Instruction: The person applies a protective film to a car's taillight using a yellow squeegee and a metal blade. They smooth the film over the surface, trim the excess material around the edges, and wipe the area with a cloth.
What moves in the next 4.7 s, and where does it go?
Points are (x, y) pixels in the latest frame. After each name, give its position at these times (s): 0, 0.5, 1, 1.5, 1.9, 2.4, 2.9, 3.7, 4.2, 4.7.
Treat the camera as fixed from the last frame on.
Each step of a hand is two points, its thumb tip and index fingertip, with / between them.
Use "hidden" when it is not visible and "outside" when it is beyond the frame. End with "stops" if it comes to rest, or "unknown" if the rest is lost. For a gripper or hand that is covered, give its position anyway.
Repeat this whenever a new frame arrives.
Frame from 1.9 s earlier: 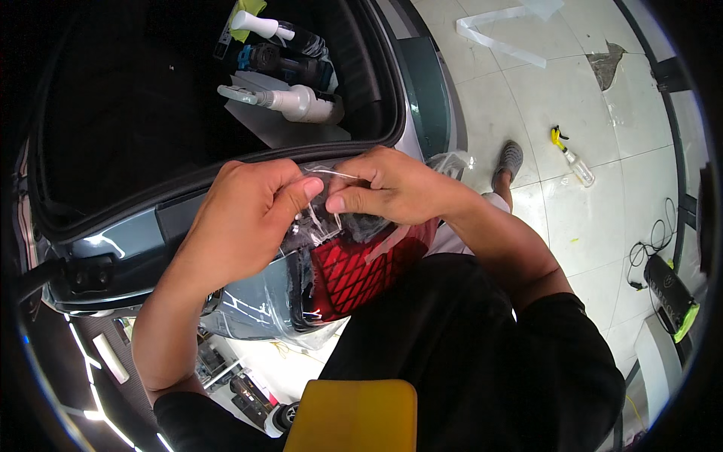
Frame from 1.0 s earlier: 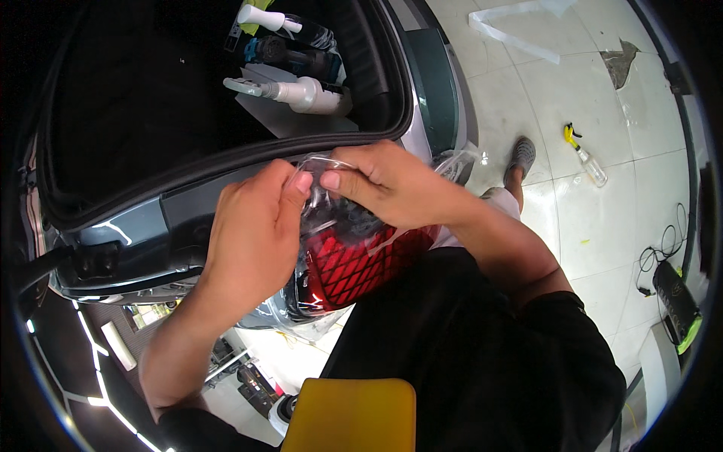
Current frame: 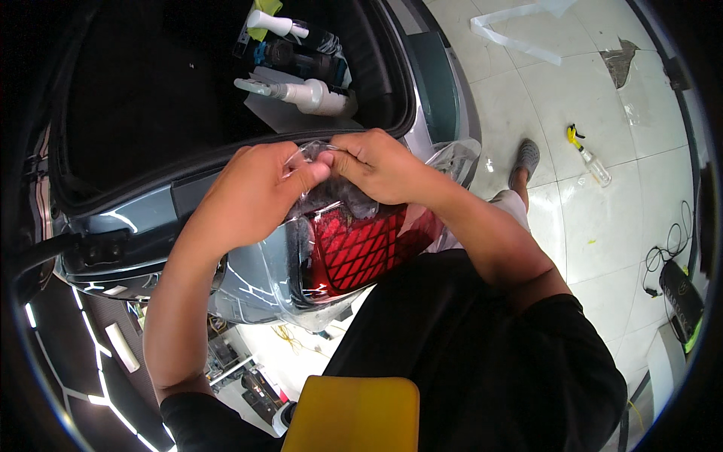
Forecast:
yellow squeegee: (354, 416) (354, 416) (357, 419) (381, 248) (376, 241) (375, 192) (374, 170) (395, 268) (384, 168) (387, 184)
clear protective film: (350, 206) (352, 202) (362, 186) (367, 184) (368, 184) (347, 172) (340, 169) (381, 170) (354, 179) (340, 181)
left hand: (316, 170)/(297, 182) (333, 187)/(320, 193) (323, 166)/(318, 173) (321, 156)/(317, 167) (322, 154)/(316, 166) (321, 158)/(313, 171) (331, 153)/(328, 167) (340, 156)/(334, 165) (345, 157)/(338, 168) (316, 171)/(311, 161)
right hand: (323, 158)/(333, 165) (320, 159)/(332, 165) outside (379, 280)/(363, 272) (374, 273)/(353, 267) (384, 219)/(353, 195) (375, 202)/(342, 185) (379, 269)/(350, 267) (374, 221)/(348, 206) (360, 234)/(336, 229)

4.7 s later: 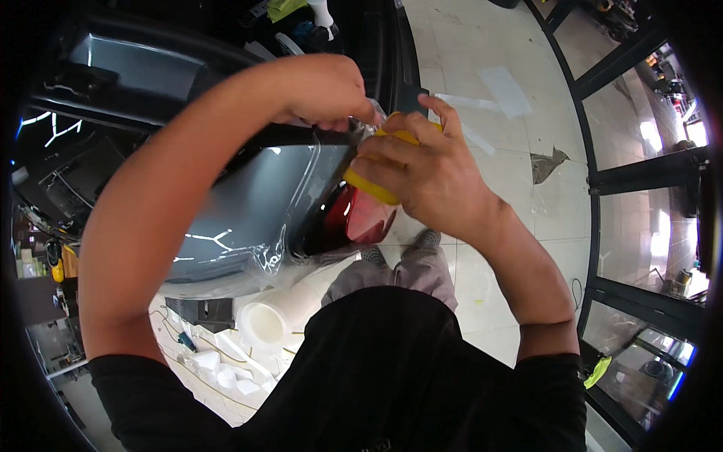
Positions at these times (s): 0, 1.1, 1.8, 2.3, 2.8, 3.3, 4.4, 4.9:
yellow squeegee: (384, 169) (363, 212) (377, 163) (372, 205) (390, 217) (373, 211) (381, 203) (398, 220)
clear protective film: (345, 153) (366, 148) (348, 135) (373, 165) (369, 171) (348, 182) stops
left hand: (367, 125)/(353, 119) (343, 131)/(342, 91) (360, 124)/(374, 98) (381, 107)/(367, 94) (413, 119)/(421, 85) (366, 164)/(361, 164) (366, 160)/(374, 162) (370, 165)/(373, 164)
right hand: (388, 183)/(367, 173) (373, 225)/(352, 207) (387, 172)/(366, 162) (379, 212)/(372, 183) (390, 226)/(384, 196) (379, 222)/(380, 193) (384, 210)/(377, 184) (398, 198)/(395, 194)

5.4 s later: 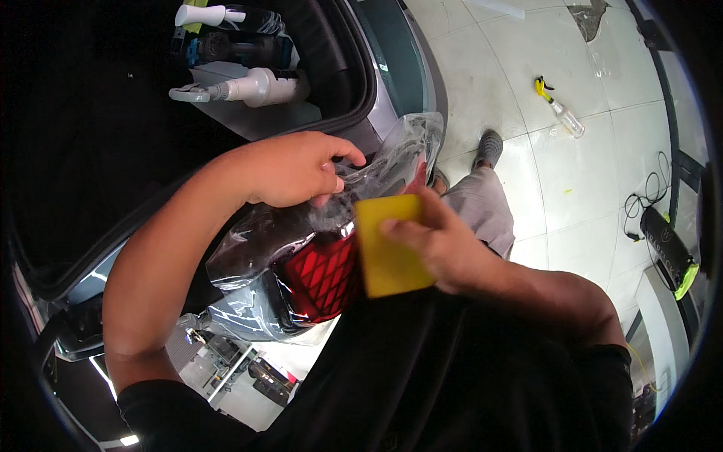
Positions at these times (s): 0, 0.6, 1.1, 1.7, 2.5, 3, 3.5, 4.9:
yellow squeegee: (394, 245) (333, 276) (417, 178) (395, 213) (412, 176) (407, 177) (407, 156) (404, 158)
clear protective film: (316, 226) (350, 197) (333, 211) (343, 208) (344, 209) (345, 202) (352, 193) (342, 190)
left hand: (336, 188)/(352, 169) (330, 184)/(350, 170) (350, 177)/(352, 152) (390, 155)/(385, 158) (381, 156)/(376, 161) (379, 156)/(374, 162) (398, 159)/(386, 162) (382, 166)/(371, 168)
right hand: (381, 217)/(383, 202) (328, 269)/(329, 221) (427, 203)/(417, 172) (413, 233)/(398, 193) (422, 194)/(414, 165) (418, 188)/(412, 177) (425, 170)/(418, 158) (419, 181)/(410, 159)

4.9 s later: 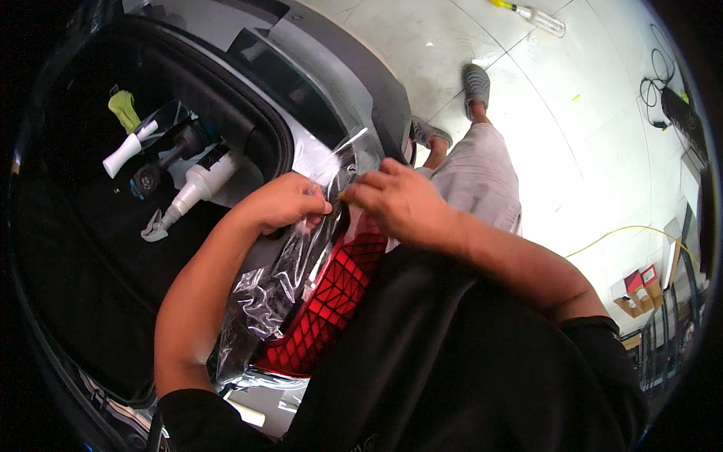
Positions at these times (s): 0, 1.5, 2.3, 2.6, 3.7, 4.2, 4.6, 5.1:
yellow squeegee: (343, 197) (263, 396) (409, 123) (577, 101) (281, 97) (241, 109) (245, 134) (245, 134)
clear protective film: (299, 258) (313, 286) stops
metal utility knife: hidden hidden hidden hidden hidden hidden outside (197, 325)
left hand: (330, 210)/(321, 217) (413, 325)/(416, 318) (538, 287)/(540, 284) (560, 229)/(557, 230) (332, 76)/(275, 103) (279, 88)/(244, 106) (351, 54)/(315, 72) (292, 334)/(272, 360)
right hand: (371, 211)/(350, 196) (259, 317)/(235, 333) (421, 100)/(402, 111) (567, 85)/(555, 73) (522, 36)/(518, 28) outside unknown

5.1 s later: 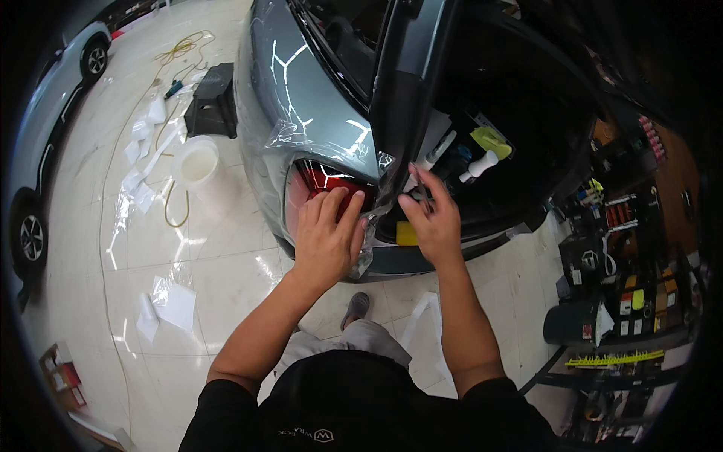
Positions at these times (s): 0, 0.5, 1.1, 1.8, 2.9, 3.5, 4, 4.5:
yellow squeegee: (409, 234) (409, 234) (409, 234) (409, 234) (438, 264) (310, 209) (311, 205) (322, 205)
metal utility knife: (421, 192) (380, 185) (364, 145) (432, 112) (261, 149) (278, 139) (288, 158) (290, 142)
left hand: (358, 223)/(361, 194) (357, 221)/(366, 194) (339, 242)/(327, 220) (287, 194)/(266, 169) (274, 166)/(272, 157) (283, 160)/(285, 161) (287, 174)/(291, 178) (288, 159)/(289, 161)
right hand: (404, 196)/(412, 173) (381, 193)/(383, 190) (383, 163)/(378, 154) (437, 147)/(419, 131) (446, 260)/(456, 259) (303, 196)/(318, 196) (296, 191)/(304, 193) (306, 192)/(318, 192)

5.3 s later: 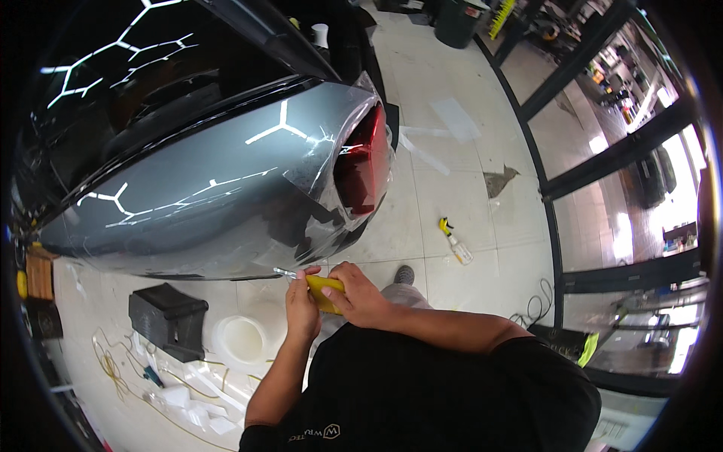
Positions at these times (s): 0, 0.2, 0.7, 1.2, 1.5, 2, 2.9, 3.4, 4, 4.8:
yellow squeegee: (325, 294) (348, 293) (417, 276) (412, 235) (430, 226) (427, 222) (422, 202) stops
metal utility knife: (291, 275) (317, 260) (383, 167) (344, 198) (353, 229) (340, 217) stops
left hand: (296, 271)/(317, 267) (329, 258)/(342, 254) (402, 243)/(388, 234) (382, 224)/(374, 223) (404, 230)/(400, 227) (407, 232)/(406, 229) (404, 212)/(404, 210) stops
right hand: (325, 292)/(331, 279) (353, 274)/(345, 255) (410, 164)/(397, 157) (352, 179)/(349, 159) (353, 203)/(348, 207) (336, 192)/(331, 201) (335, 202)/(334, 209) (333, 206)/(331, 209) stops

